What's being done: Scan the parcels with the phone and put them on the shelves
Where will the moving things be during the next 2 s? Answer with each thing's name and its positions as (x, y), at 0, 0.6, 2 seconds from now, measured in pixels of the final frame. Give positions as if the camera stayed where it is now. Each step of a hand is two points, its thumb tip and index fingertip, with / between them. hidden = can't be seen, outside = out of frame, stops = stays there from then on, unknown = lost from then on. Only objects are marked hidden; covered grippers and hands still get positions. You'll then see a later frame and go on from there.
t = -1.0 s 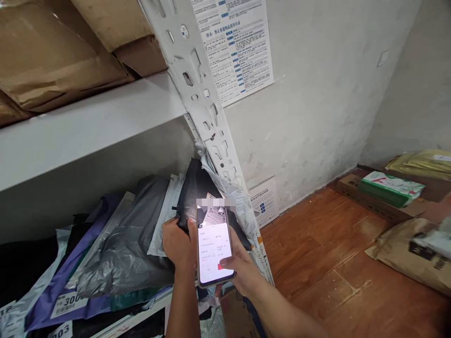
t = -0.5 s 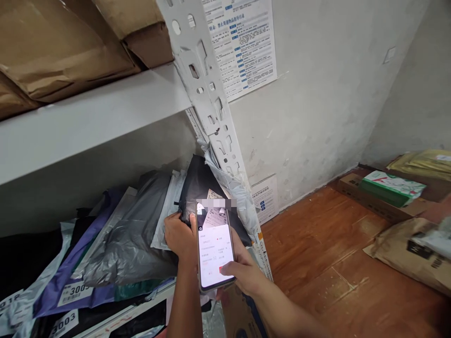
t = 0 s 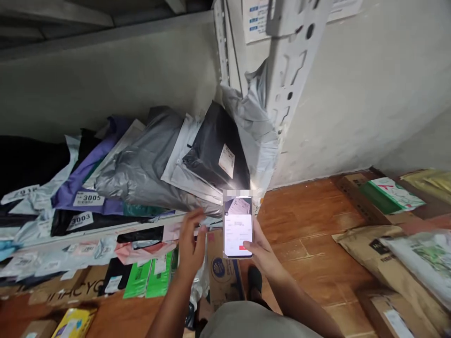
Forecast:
smartphone: (238, 226) (175, 335) outside
left hand: (205, 223)/(207, 212) (156, 330)/(181, 307) outside

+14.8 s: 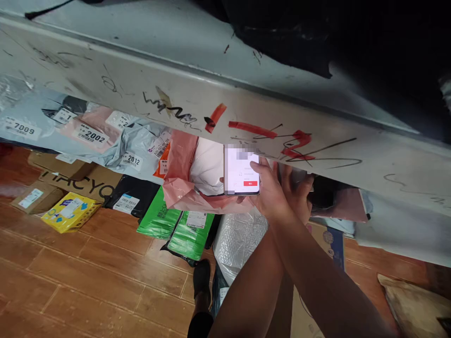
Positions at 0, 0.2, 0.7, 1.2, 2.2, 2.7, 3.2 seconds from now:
smartphone: (242, 170) (241, 170) (239, 175) (215, 190) (226, 238) (226, 282) (240, 283)
grey plastic parcel: hidden hidden hidden (270, 175) (286, 178) (280, 177) (263, 177)
right hand: (255, 190)/(268, 167) (255, 189)/(269, 166) (265, 184)/(270, 164) (223, 213)/(221, 182) (244, 292)/(222, 214) outside/(218, 251) outside/(228, 254)

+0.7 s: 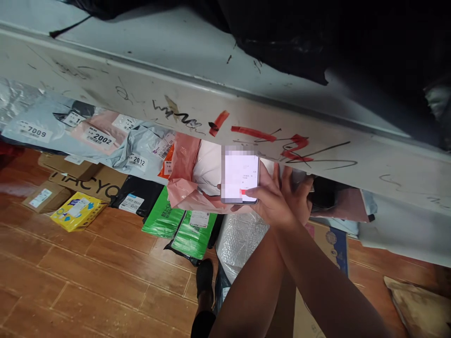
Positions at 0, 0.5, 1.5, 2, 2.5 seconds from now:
smartphone: (241, 176) (218, 190) (229, 236) (229, 278) (243, 279)
grey plastic parcel: hidden (272, 176) (287, 179) (282, 177) (265, 178)
right hand: (267, 184)/(272, 165) (225, 213)/(224, 183) (246, 287)/(225, 213) outside/(222, 249) outside/(231, 252)

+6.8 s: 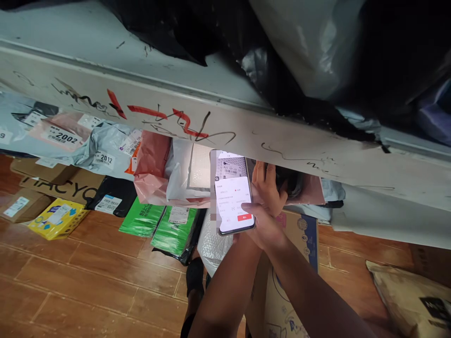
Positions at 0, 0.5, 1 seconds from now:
smartphone: (233, 192) (228, 203) (227, 209)
right hand: (236, 186)/(239, 164) (229, 243)/(229, 195) (222, 258)/(229, 201)

